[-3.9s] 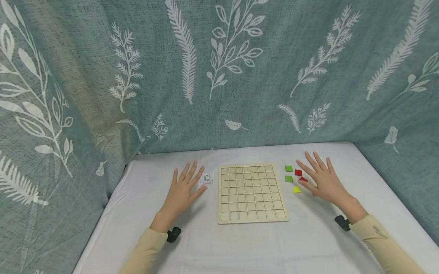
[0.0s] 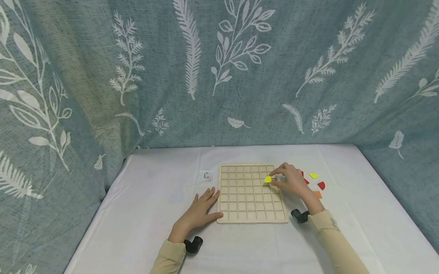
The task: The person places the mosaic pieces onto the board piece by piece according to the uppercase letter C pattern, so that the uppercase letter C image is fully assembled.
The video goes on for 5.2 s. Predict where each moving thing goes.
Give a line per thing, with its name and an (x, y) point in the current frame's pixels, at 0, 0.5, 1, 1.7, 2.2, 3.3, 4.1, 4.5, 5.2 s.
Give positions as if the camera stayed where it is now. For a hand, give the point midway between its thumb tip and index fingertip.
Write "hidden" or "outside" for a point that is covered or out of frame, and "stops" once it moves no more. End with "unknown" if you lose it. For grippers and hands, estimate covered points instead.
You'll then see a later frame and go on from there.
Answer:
yellow quarter-circle tile: (268, 180) (259, 177) (252, 176) (243, 174) stops
right hand: (260, 178) (251, 176) (244, 174) (236, 173) (235, 174) (236, 173) (249, 171) (258, 170) (276, 169)

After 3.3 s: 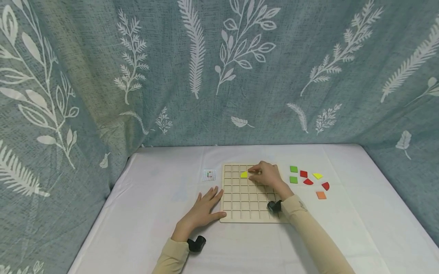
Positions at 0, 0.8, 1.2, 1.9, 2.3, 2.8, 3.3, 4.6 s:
red square tile: (303, 174) (303, 174) (303, 174) (303, 174) (303, 174) (303, 174) (302, 173) (289, 171)
right hand: (239, 173) (253, 171) (261, 170) (279, 168) (289, 169) (293, 171) (292, 172) (279, 169)

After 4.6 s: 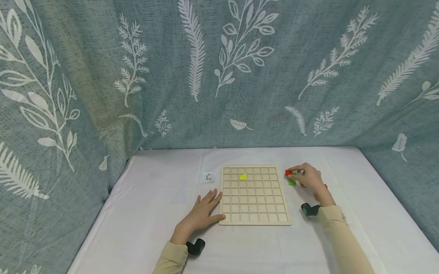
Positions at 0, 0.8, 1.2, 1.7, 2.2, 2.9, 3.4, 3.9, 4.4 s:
red square tile: (288, 173) (275, 175) (267, 176) (260, 175) (253, 176) stops
right hand: (278, 171) (265, 173) (257, 174) (250, 173) (243, 175) (239, 175) (240, 176) (248, 175) (262, 173)

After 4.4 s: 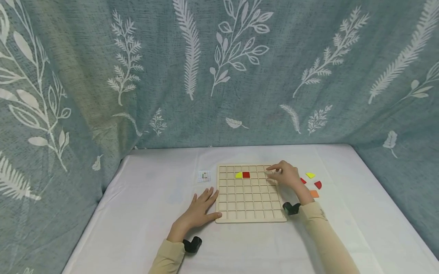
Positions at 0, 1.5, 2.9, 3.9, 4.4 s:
yellow quarter-circle tile: (310, 175) (310, 175) (311, 175) (300, 173) (291, 172)
right hand: (258, 171) (289, 171) (299, 175) (288, 173) (280, 172)

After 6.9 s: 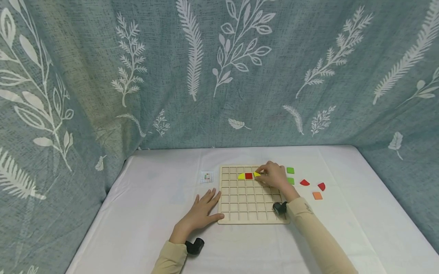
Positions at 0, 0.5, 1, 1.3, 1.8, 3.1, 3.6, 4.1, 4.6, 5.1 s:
green square tile: (290, 170) (290, 170) (290, 170) (290, 170) hidden (290, 170) (288, 171) (280, 171) (268, 172) (258, 175)
right hand: (245, 174) (247, 174) (249, 176) (253, 174) (266, 171) (282, 169) (280, 169) (272, 169) (260, 171) (250, 173)

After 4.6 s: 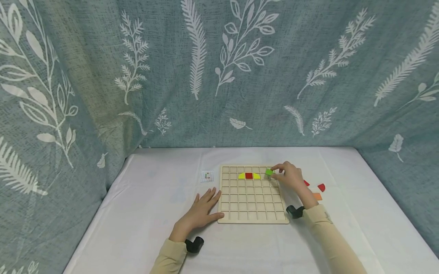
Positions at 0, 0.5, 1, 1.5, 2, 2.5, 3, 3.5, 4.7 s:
green square tile: (269, 172) (259, 174) (250, 176) (245, 178) (242, 182) stops
right hand: (261, 171) (250, 173) (243, 175) (237, 177) (234, 179) (234, 181) (235, 180) (243, 179) (271, 174)

